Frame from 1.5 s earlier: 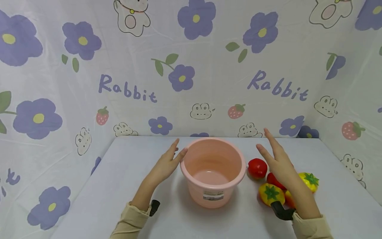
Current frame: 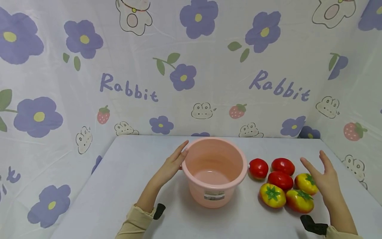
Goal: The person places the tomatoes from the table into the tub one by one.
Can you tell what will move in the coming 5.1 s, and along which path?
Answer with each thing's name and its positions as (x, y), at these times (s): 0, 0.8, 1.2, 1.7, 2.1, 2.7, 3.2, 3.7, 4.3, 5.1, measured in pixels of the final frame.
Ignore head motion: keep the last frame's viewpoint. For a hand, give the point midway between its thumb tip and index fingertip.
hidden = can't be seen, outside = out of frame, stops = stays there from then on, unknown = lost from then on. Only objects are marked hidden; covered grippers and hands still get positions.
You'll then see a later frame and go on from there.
yellow-red tomato with green calyx: (306, 184) (306, 184) (306, 182) (306, 174) (301, 161) (282, 146) (266, 137) (248, 131) (230, 129) (205, 127)
right hand: (305, 152) (306, 164) (299, 165) (302, 157) (295, 146) (275, 131) (259, 123) (240, 118) (223, 116) (200, 114)

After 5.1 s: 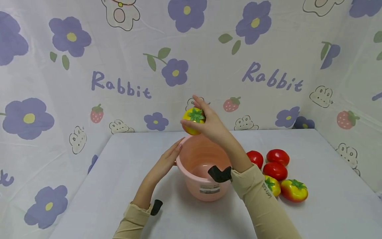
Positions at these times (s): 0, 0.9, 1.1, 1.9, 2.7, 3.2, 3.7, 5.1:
yellow-red tomato with green calyx: (194, 121) (205, 164) stops

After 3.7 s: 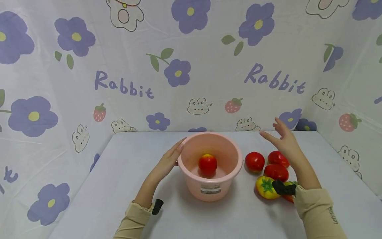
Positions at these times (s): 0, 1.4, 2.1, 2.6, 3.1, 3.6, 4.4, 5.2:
red tomato: (278, 159) (278, 159) (277, 157) (278, 146) (271, 129) (258, 119) (230, 114) (206, 118)
right hand: (264, 124) (274, 146) (275, 147) (274, 136) (268, 121) (255, 112) (229, 107) (205, 111)

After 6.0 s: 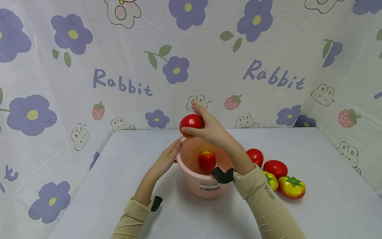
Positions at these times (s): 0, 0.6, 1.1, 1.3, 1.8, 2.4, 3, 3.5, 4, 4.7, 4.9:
red tomato: (192, 125) (214, 172) stops
red tomato: (255, 157) (255, 157) (255, 157) (255, 157) (255, 157) (255, 157) (255, 157) (255, 157) (255, 157) (245, 158) (245, 156)
right hand: (191, 115) (193, 116) (206, 114) (213, 114) (230, 116) (243, 124) (247, 133) (249, 139) (246, 142) (247, 141) (248, 138)

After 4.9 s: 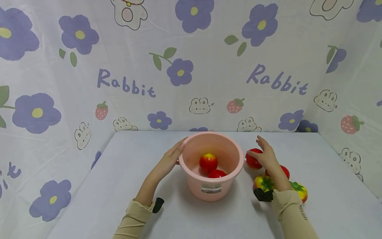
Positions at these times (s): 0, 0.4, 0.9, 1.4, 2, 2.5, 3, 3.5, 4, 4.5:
red tomato: (255, 159) (255, 150) (255, 139) (252, 130) (238, 120) (223, 119) (208, 122) (201, 123) (201, 174) (201, 174)
right hand: (250, 141) (250, 133) (251, 122) (248, 113) (234, 104) (219, 102) (205, 105) (198, 107) (197, 107) (202, 109)

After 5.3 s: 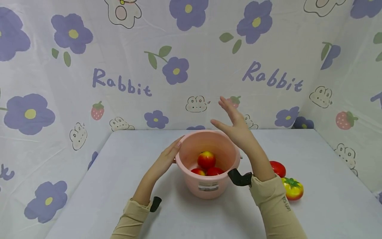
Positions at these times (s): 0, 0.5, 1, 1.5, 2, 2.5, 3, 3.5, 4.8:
red tomato: (278, 169) (278, 169) (278, 169) (278, 169) (278, 169) (278, 169) (278, 169) (267, 169) (254, 139)
right hand: (217, 110) (231, 113) (242, 119) (248, 127) (256, 136) (262, 143) (267, 148) (268, 148) (257, 118)

